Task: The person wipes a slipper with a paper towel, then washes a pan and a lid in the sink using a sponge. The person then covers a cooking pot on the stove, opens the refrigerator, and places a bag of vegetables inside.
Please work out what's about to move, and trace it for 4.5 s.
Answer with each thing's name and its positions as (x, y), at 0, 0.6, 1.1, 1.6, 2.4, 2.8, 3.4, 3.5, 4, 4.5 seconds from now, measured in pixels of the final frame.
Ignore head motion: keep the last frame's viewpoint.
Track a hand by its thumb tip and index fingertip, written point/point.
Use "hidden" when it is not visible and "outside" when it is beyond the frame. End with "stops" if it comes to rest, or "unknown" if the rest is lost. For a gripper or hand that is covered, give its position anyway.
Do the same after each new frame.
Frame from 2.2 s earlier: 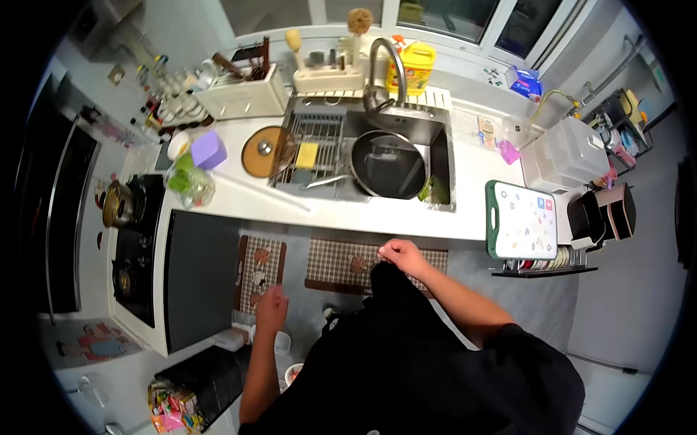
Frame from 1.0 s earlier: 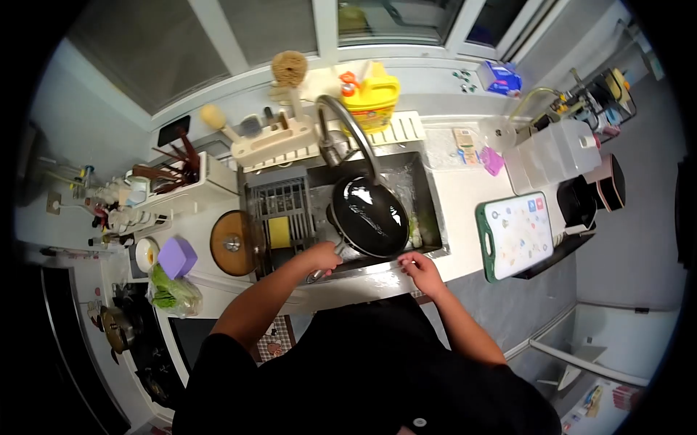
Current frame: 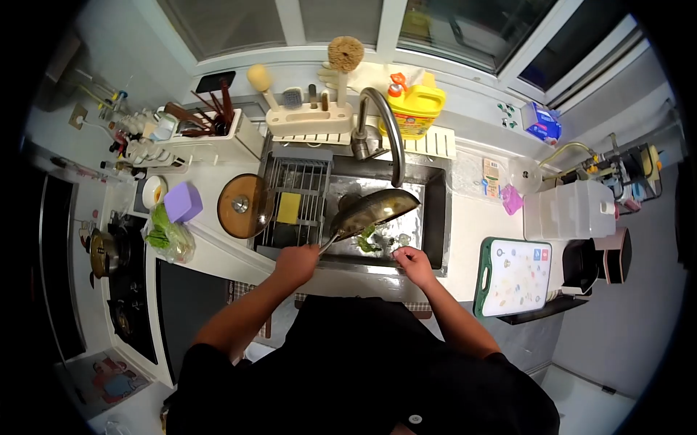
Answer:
yellow rectangular sponge: (289, 208) (289, 208) (289, 208) (289, 208) (292, 200) (350, 212) (340, 219) (342, 197) (345, 240) (362, 256)
left hand: (312, 259)/(311, 255) (318, 254)/(319, 250) (315, 242)/(317, 237) (312, 243)/(313, 235) (293, 211)/(288, 194) (329, 224)/(326, 209) (320, 244)/(312, 240) stops
right hand: (395, 253)/(395, 255) (396, 250)/(394, 250) (398, 230)/(402, 213) (393, 244)/(394, 234) (369, 232)/(366, 222) (353, 215)/(354, 211) (344, 221)/(343, 216) (350, 203)/(348, 192) (353, 240)/(349, 236) (364, 253)/(359, 251)

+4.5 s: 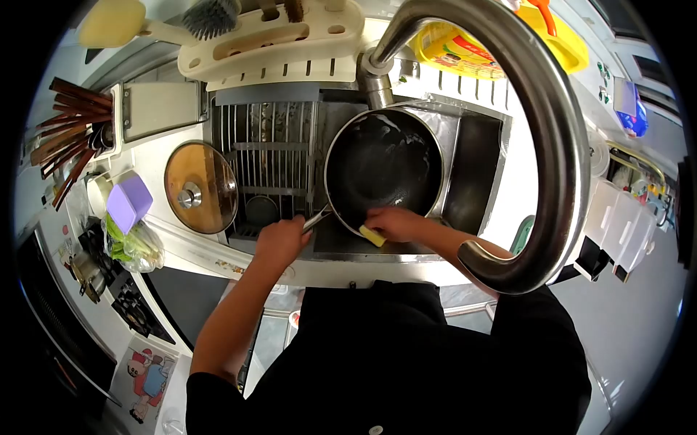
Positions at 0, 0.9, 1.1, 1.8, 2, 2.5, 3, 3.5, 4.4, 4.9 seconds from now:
yellow rectangular sponge: (372, 234) (342, 165) (401, 161) (384, 221) (338, 178) (409, 198) (328, 173) (390, 119) (343, 200) (376, 237)
left hand: (309, 235)/(297, 229) (311, 245)/(304, 235) (308, 242)/(302, 233) (304, 237)/(300, 227) (304, 236)/(300, 226) (292, 225)/(293, 218) (293, 223)/(296, 217) (291, 223)/(295, 215) (289, 215)/(294, 210) (295, 224)/(296, 215)
right hand: (375, 231)/(368, 227) (357, 169)/(356, 159) (406, 159)/(405, 153) (393, 218)/(389, 210) (339, 187)/(337, 171) (417, 195)/(415, 191) (329, 182)/(339, 171) (392, 118)/(403, 113) (350, 208)/(345, 199) (385, 242)/(376, 235)

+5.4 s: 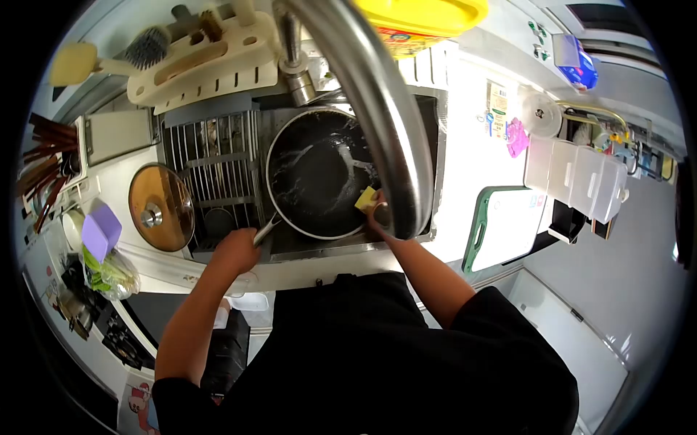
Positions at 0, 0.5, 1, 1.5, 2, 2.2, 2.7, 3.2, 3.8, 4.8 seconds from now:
black wok with steel handle: (329, 173) (325, 176) (333, 176) (333, 173) (331, 173) (329, 176) (329, 176) (329, 176) (343, 175) (342, 191)
yellow rectangular sponge: (367, 199) (367, 205) (370, 193) (219, 169) stops
left hand: (258, 250)/(255, 242) (267, 256)/(262, 248) (273, 258)/(263, 250) (259, 251)/(252, 241) (257, 242)/(252, 232) (304, 220)/(293, 199) (354, 156)/(347, 143) (321, 199)/(308, 180) (280, 252)/(266, 242) (303, 301)/(295, 284)
right hand: (370, 209)/(378, 195) (378, 204)/(381, 195) (365, 180)/(366, 171) (257, 151)/(244, 141) (341, 152)/(330, 116) (348, 151)/(340, 146) (351, 164)/(348, 156) (314, 152)/(315, 169) (358, 175)/(349, 176) (381, 217)/(374, 208)

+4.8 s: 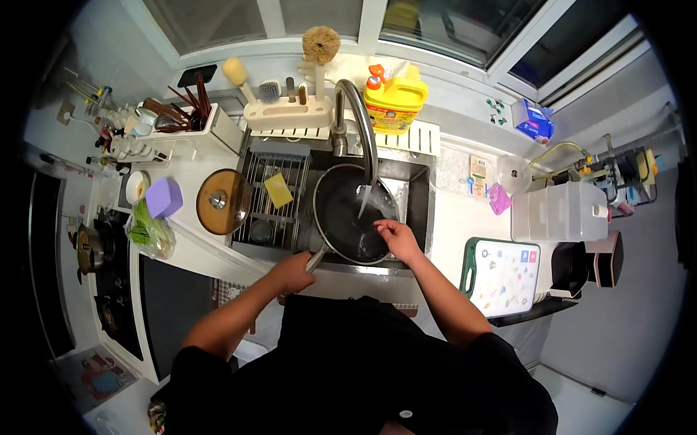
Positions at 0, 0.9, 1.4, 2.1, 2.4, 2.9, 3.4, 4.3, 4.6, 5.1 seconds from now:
black wok with steel handle: (356, 214) (348, 223) (355, 218) (355, 216) (356, 215) (344, 232) (335, 229) (329, 240) (332, 235) (372, 217)
left hand: (311, 278)/(308, 267) (307, 262)/(302, 264) (387, 246)/(394, 258) (313, 266)/(318, 265) (304, 256)/(307, 252) (290, 223)/(282, 224) (280, 226)/(272, 225) (275, 222)/(277, 213) (276, 216)/(278, 207) (324, 212)/(317, 206)
right hand: (380, 229)/(376, 226) (387, 236)/(382, 239) (376, 243)/(368, 240) (407, 242)/(417, 235) (416, 237)/(425, 229) (420, 257)/(431, 249) (409, 251)/(420, 243) (405, 267)/(415, 268) (405, 262)/(416, 264) (418, 274)/(433, 274)

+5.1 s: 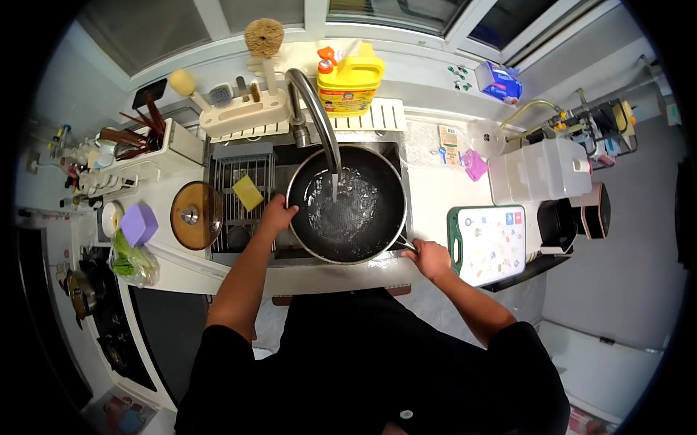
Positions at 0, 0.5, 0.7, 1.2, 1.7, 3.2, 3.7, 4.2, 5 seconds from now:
black wok with steel handle: (346, 203) (365, 197) (377, 199) (384, 200) (390, 207) (364, 209) (329, 215) (324, 195) (348, 193)
left hand: (297, 207)/(289, 202) (321, 168)/(318, 157) (335, 166)/(332, 158) (338, 210)/(340, 204) (315, 205)/(317, 208) (310, 228)/(323, 224) (290, 214)/(293, 202) (281, 203)/(275, 187) (295, 211)/(291, 198)
right hand: (403, 255)/(418, 252) (384, 274)/(386, 281) (375, 275)/(376, 287) (371, 275)/(376, 286) (384, 283)/(391, 293) (407, 271)/(413, 277) (391, 209)/(403, 202) (375, 188)/(393, 182) (407, 196)/(420, 187)

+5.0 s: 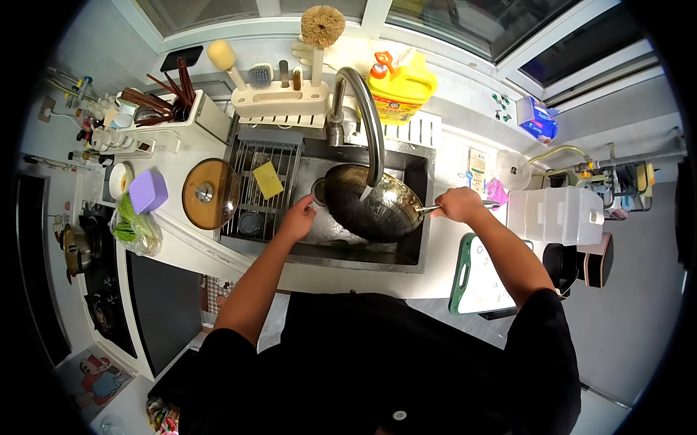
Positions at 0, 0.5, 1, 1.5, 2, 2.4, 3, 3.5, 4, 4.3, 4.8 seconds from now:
black wok with steel handle: (374, 202) (370, 201) (351, 203) (355, 226) (366, 230) (320, 216) (320, 236) (325, 218) (337, 229) (361, 221) (364, 246)
left hand: (315, 209)/(312, 195) (313, 199)/(312, 191) (297, 197)/(297, 192) (302, 233)/(292, 223) (310, 223)/(309, 219) (261, 222)/(259, 216) (265, 242)/(264, 236) (269, 224)/(267, 220) (280, 229)/(279, 224) (305, 218)/(303, 220) (307, 223)/(307, 225)
right hand: (432, 217)/(445, 210) (432, 214)/(445, 206) (421, 204)/(433, 197) (431, 240)/(440, 233) (443, 267)/(449, 261) (400, 236)/(412, 231) (399, 254)/(414, 249) (404, 239)/(419, 231) (412, 250)/(426, 242) (432, 250)/(445, 244) (434, 267)/(444, 261)

